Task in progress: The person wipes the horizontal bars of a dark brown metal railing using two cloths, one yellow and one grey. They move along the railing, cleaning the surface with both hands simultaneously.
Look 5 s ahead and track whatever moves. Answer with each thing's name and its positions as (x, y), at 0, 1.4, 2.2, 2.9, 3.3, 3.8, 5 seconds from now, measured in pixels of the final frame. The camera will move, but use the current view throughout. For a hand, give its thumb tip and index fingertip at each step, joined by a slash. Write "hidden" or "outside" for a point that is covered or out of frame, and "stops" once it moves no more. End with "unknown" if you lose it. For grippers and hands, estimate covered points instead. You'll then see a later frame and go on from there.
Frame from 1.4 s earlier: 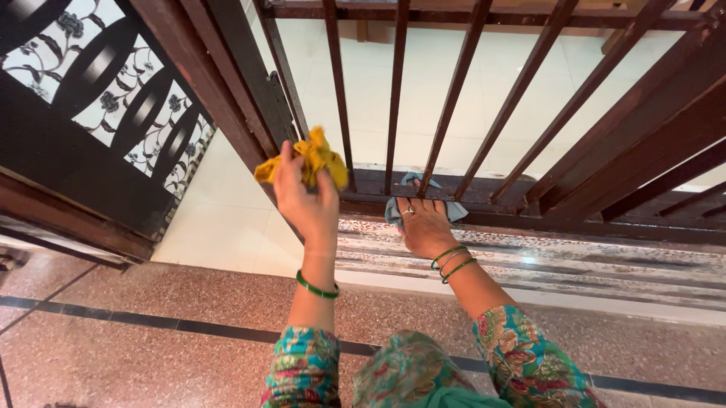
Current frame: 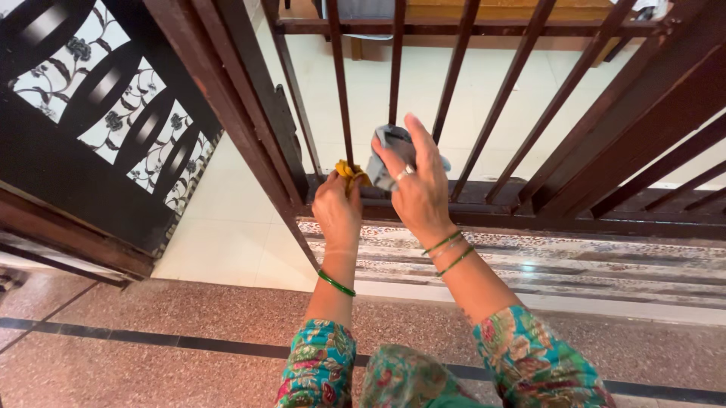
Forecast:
yellow cloth: (351, 173) (376, 176) (413, 178) (437, 173) (448, 168) (467, 197) (468, 201)
grey cloth: (397, 156) (414, 180) (473, 149) (525, 155) (516, 165) (542, 184) (527, 220)
left hand: (358, 177)/(350, 179) (387, 201)/(385, 195) (417, 200)/(418, 192) (442, 194)/(442, 163) (460, 187)/(457, 165) (451, 201)/(455, 188) (454, 199)/(453, 195)
right hand: (401, 167)/(382, 143) (423, 189)/(409, 165) (480, 174)/(457, 138) (515, 189)/(504, 151) (514, 197)/(498, 154) (538, 208)/(536, 172) (533, 237)/(535, 214)

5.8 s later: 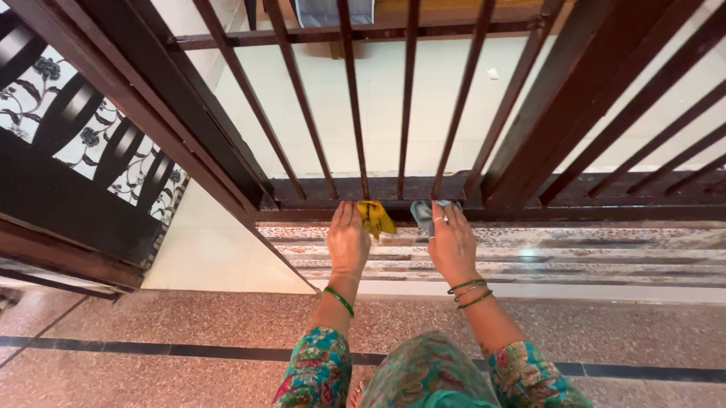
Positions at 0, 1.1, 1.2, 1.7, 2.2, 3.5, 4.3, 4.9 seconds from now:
yellow cloth: (374, 216) (283, 214) (269, 200) (297, 194) (313, 212) (360, 208) (355, 207) (352, 209)
grey cloth: (428, 214) (346, 218) (338, 217) (335, 189) (343, 221) (541, 198) (590, 205) (587, 214)
left hand: (356, 224)/(354, 206) (279, 222)/(262, 208) (265, 202)/(244, 189) (294, 204)/(281, 191) (310, 219)/(310, 202) (404, 229)/(371, 196) (403, 250)/(372, 196) (388, 243)/(370, 194)
right hand: (436, 235)/(436, 204) (365, 234)/(342, 208) (358, 234)/(332, 210) (341, 204)/(331, 189) (362, 237)/(343, 213) (529, 208)/(547, 182) (588, 217)/(593, 197) (590, 239)/(590, 207)

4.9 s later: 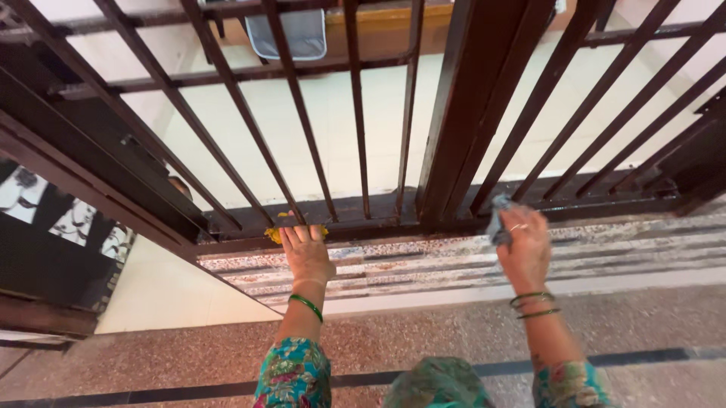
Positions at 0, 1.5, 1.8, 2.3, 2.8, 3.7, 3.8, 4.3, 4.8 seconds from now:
yellow cloth: (290, 232) (493, 213) (529, 186) (506, 208) (535, 197) (510, 201) (509, 197) (518, 195) (512, 194)
grey cloth: (501, 219) (567, 185) (569, 201) (622, 153) (607, 199) (626, 190) (644, 173) (624, 180) (553, 193)
left hand: (329, 263)/(307, 217) (479, 213)/(474, 184) (500, 196)/(517, 165) (488, 212)/(498, 193) (515, 214)/(527, 183) (504, 214)/(508, 191) (508, 217)/(509, 193) (517, 226)/(510, 197) (511, 232)/(509, 198)
right hand: (507, 241)/(502, 212) (566, 205)/(564, 169) (578, 225)/(568, 194) (618, 176)/(621, 141) (603, 226)/(606, 195) (630, 213)/(630, 182) (639, 201)/(646, 167) (621, 201)/(620, 167) (556, 213)/(552, 186)

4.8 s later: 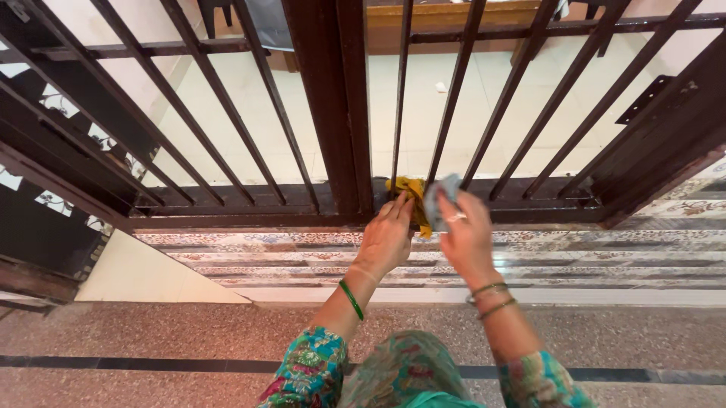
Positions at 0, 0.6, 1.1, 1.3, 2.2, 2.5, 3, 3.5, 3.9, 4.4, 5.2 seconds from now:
yellow cloth: (412, 196) (411, 190) (419, 180) (416, 199) (401, 139) (400, 161) (405, 188) (404, 186) (405, 186) (402, 185) (406, 181)
grey cloth: (441, 198) (413, 213) (443, 187) (441, 208) (474, 156) (468, 204) (505, 156) (543, 187) (528, 175) (621, 156) (662, 158)
left hand: (408, 234)/(408, 200) (299, 390)/(316, 346) (272, 380)/(274, 310) (316, 337)/(310, 255) (406, 165)/(398, 161) (405, 173)/(383, 168) (403, 209)/(406, 203) (409, 206)/(412, 209) (416, 206)/(417, 209) (411, 204)/(414, 208) (408, 196)/(411, 199)
right hand: (447, 218)/(437, 191) (417, 221)/(416, 201) (433, 203)/(429, 170) (429, 216)/(432, 189) (462, 180)/(510, 134) (465, 224)/(486, 191) (496, 174)/(529, 133) (542, 205)/(547, 167) (514, 200)/(532, 153) (596, 167)/(648, 140) (634, 177)/(689, 149)

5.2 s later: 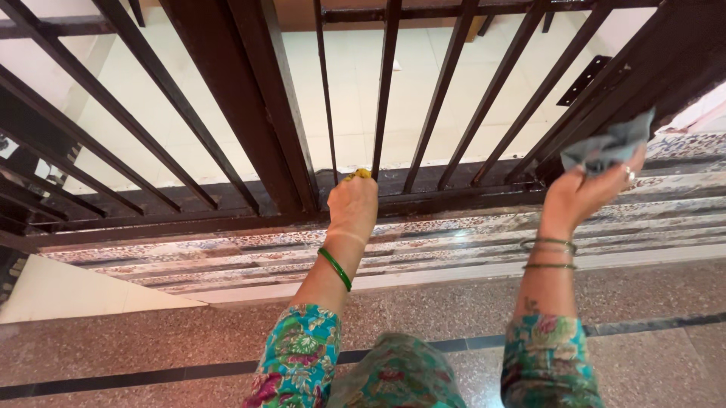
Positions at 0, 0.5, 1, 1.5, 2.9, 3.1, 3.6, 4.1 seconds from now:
yellow cloth: (360, 176) (358, 175) (362, 174) (359, 174) (358, 185) (346, 196) (362, 195) (362, 200)
grey cloth: (607, 146) (532, 179) (520, 181) (500, 163) (425, 172) (403, 170) (392, 197) (477, 206)
left hand: (363, 192)/(366, 195) (364, 192)/(367, 195) (362, 189)/(364, 191) (362, 190)/(364, 189) (355, 205)/(357, 201) (357, 211)/(350, 214) (363, 211)/(362, 196) (360, 219)/(359, 210)
right hand: (581, 166)/(632, 137) (532, 191)/(545, 179) (510, 203)/(516, 184) (492, 177)/(507, 154) (426, 201)/(426, 157) (415, 201)/(404, 157) (398, 226)/(388, 198) (484, 228)/(485, 198)

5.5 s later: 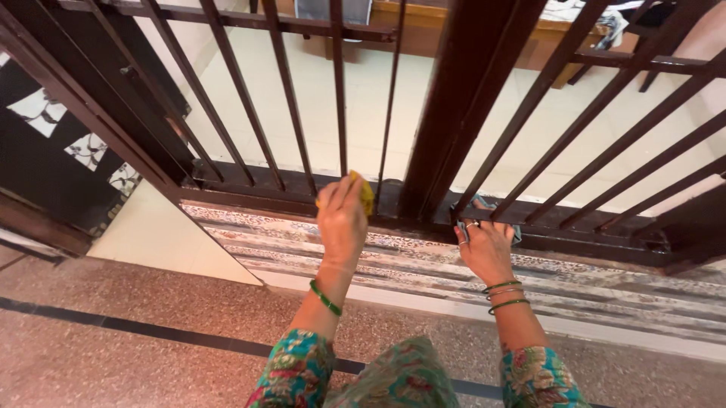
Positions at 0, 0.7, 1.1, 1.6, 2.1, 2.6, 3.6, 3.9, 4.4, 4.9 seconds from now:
yellow cloth: (357, 193) (328, 209) (315, 199) (307, 195) (271, 194) (272, 195) (247, 191) (248, 190) (245, 192) (255, 195)
grey cloth: (488, 221) (357, 215) (358, 219) (331, 192) (326, 194) (302, 191) (335, 211) (341, 197) (346, 179) (322, 193)
left hand: (355, 198)/(358, 180) (328, 218)/(326, 202) (309, 204)/(308, 188) (309, 206)/(310, 200) (276, 206)/(279, 190) (279, 209)/(279, 187) (266, 197)/(260, 182) (269, 197)/(263, 181) (269, 201)/(262, 181) (253, 201)/(255, 181)
right hand: (457, 230)/(463, 221) (360, 232)/(359, 196) (359, 232)/(360, 213) (333, 217)/(330, 182) (330, 224)/(326, 196) (300, 217)/(295, 190) (339, 229)/(335, 206) (337, 220)/(331, 204) (358, 202)/(353, 178) (325, 222)/(316, 192)

